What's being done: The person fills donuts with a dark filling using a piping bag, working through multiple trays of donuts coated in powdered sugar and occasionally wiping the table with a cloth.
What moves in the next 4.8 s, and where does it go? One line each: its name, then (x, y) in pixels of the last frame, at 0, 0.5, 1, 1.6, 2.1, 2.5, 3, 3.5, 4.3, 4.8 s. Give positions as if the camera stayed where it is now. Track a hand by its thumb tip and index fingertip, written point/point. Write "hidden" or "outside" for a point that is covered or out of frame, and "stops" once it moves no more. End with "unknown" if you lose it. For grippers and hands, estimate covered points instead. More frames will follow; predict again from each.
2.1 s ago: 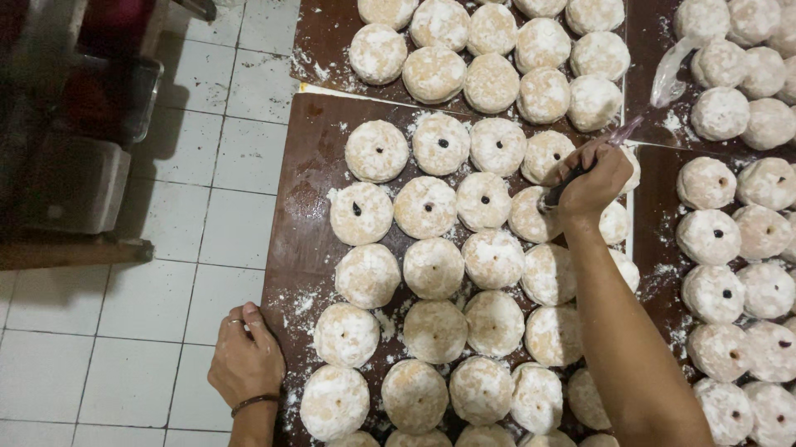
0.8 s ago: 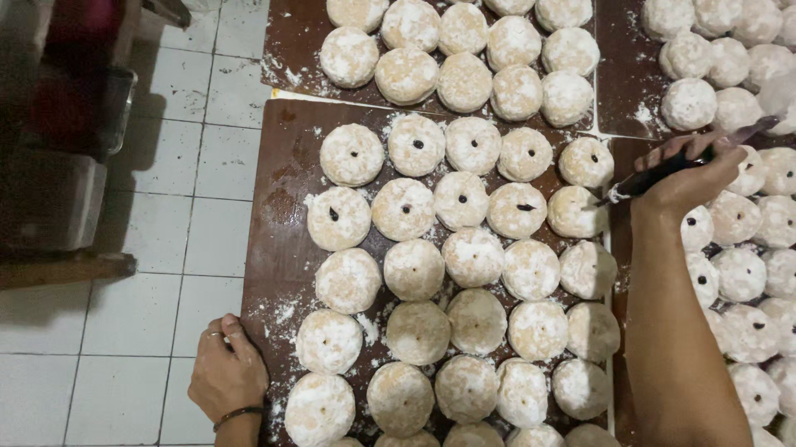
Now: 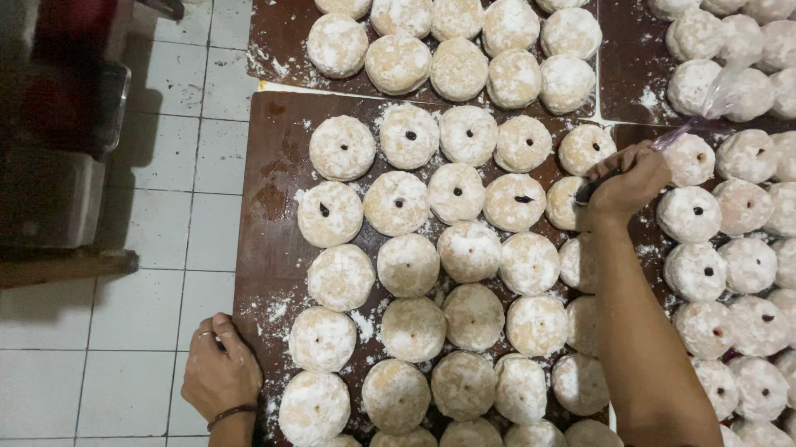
piping bag with dark filling: (618, 173) (626, 170) (635, 164) (710, 190) (652, 215) (633, 218) (646, 217) (664, 217) (584, 229) (570, 225)
right hand: (657, 151)/(634, 160) (667, 148)/(643, 158) (678, 141)/(656, 147) (774, 167)/(732, 186) (698, 188)/(671, 204) (663, 197)/(640, 217) (684, 191)/(656, 211) (720, 188)/(688, 205) (612, 197)/(592, 221) (598, 198)/(579, 221)

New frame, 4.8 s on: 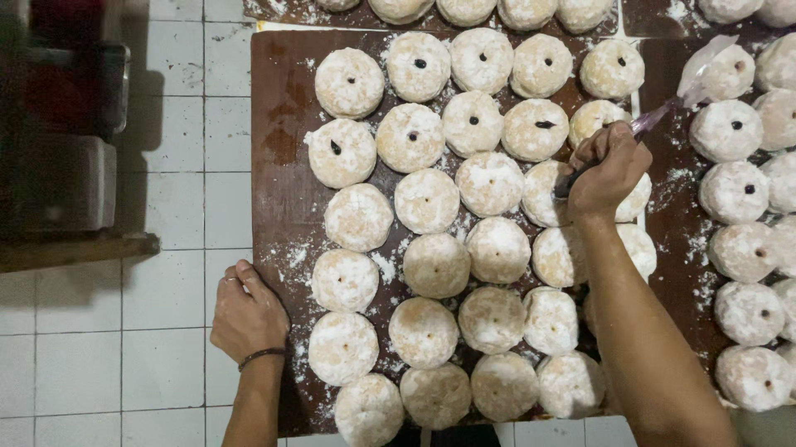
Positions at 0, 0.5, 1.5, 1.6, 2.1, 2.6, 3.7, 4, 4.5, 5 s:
piping bag with dark filling: (597, 159) (620, 143) (565, 116) (559, 119) (538, 133) (548, 129) (480, 133) (467, 141) (462, 152) (472, 146)
left hand: (243, 263)/(243, 268) (242, 263)/(243, 268) (250, 263)/(255, 266) (251, 264)/(258, 268) (253, 263)/(260, 267) (253, 264)/(259, 268) (257, 263)/(264, 266) stops
right hand: (627, 125)/(607, 153) (663, 104)/(635, 129) (616, 82)/(585, 99) (607, 81)/(578, 99) (555, 105)/(542, 139) (571, 94)/(554, 124) (509, 85)/(489, 124) (482, 107)/(469, 142) (470, 123)/(462, 161) (486, 106)/(478, 145)

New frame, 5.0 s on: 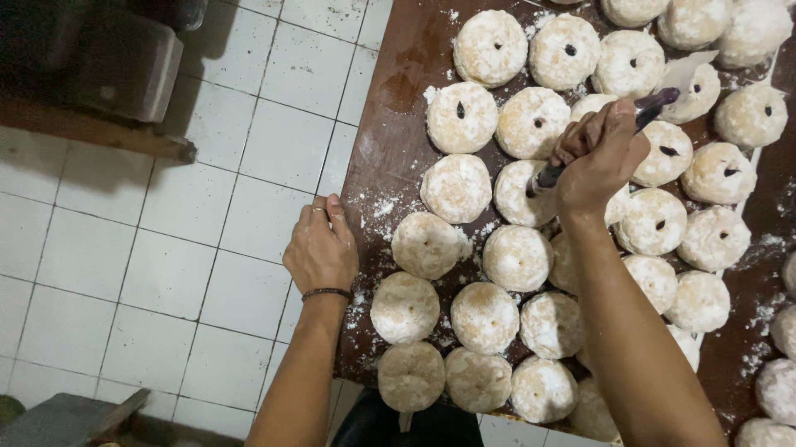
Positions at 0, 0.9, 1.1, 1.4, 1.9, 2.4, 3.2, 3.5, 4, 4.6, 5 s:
piping bag with dark filling: (597, 139) (616, 136) (567, 126) (540, 124) (525, 127) (510, 125) (534, 103) (560, 189) outside outside outside
left hand: (333, 199)/(329, 205) (332, 198)/(334, 206) (333, 200)/(335, 212) (333, 201)/(335, 211) (332, 199)/(333, 208) (333, 190)/(333, 201) (331, 186)/(331, 198) (330, 198)/(319, 195) outside/(663, 395) outside unknown
right hand: (635, 102)/(602, 141) (684, 87)/(633, 135) (612, 82)/(569, 132) (566, 90)/(540, 143) (547, 99)/(524, 142) (530, 90)/(514, 125) (569, 57)/(546, 111) (604, 127)/(556, 175) (669, 381)/(578, 396) outside/(758, 403) outside

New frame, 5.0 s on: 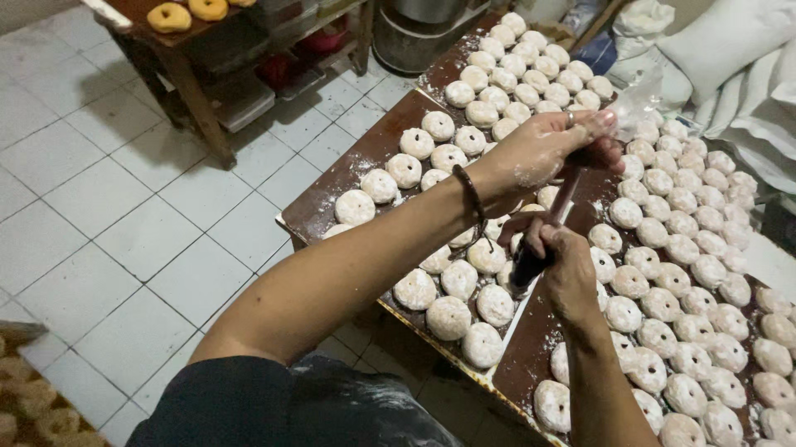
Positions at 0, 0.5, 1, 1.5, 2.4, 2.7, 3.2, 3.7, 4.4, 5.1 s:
piping bag with dark filling: (551, 225) (505, 243) (462, 156) (432, 157) (429, 160) (432, 158) (433, 173) (401, 176) (404, 175) (427, 175)
left hand: (601, 118)/(610, 149) (485, 142)/(473, 156) (327, 175)/(321, 188) (335, 171)/(327, 182) (338, 167)/(327, 174) stops
right hand: (559, 220)/(539, 254) (516, 224)/(511, 247) (479, 144)/(464, 156) (442, 148)/(430, 160) (443, 149)/(431, 164) (447, 147)/(434, 158) (450, 160)/(434, 171) (406, 170)/(395, 182) (414, 165)/(402, 182) (450, 164)/(430, 177)

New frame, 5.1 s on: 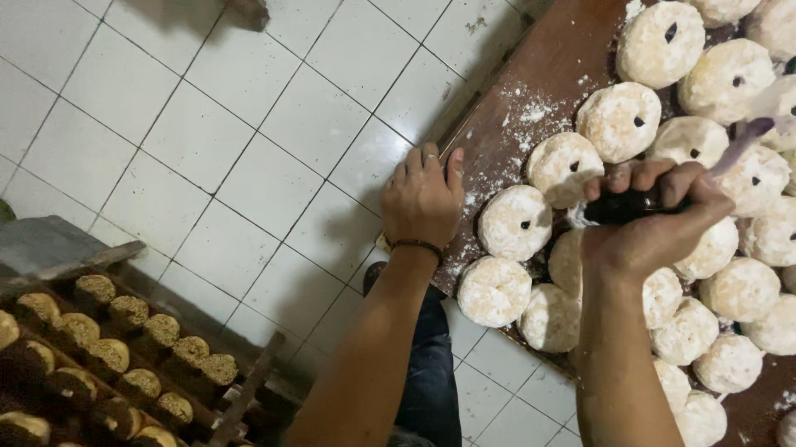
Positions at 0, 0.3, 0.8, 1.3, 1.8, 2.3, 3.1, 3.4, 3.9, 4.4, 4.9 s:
piping bag with dark filling: (657, 199) (598, 274) (551, 284) (558, 279) (569, 276) (679, 355) (623, 344) (630, 343) (641, 349) (700, 349) (694, 281)
right hand: (728, 188)/(666, 208) (651, 255)/(605, 279) (570, 281)/(541, 294) (580, 273)/(551, 289) (599, 270)/(563, 286) (737, 361)/(678, 361) (650, 348)/(617, 345) (657, 347)/(622, 349) (679, 354)/(633, 352) (772, 372)/(710, 352) (755, 291)/(702, 280)

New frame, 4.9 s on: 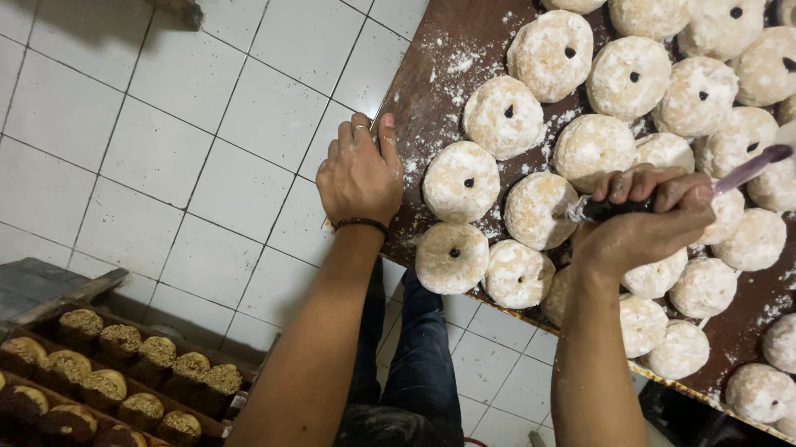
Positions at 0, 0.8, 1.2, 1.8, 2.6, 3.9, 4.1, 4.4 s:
piping bag with dark filling: (655, 204) (634, 188) (647, 188) (746, 175) (669, 128) outside (762, 177) (737, 160)
right hand: (717, 202)/(663, 201) (672, 176)/(628, 192) (704, 175)/(650, 192) outside/(756, 172) (722, 109)/(670, 135) outside outside/(792, 170) outside/(749, 162)

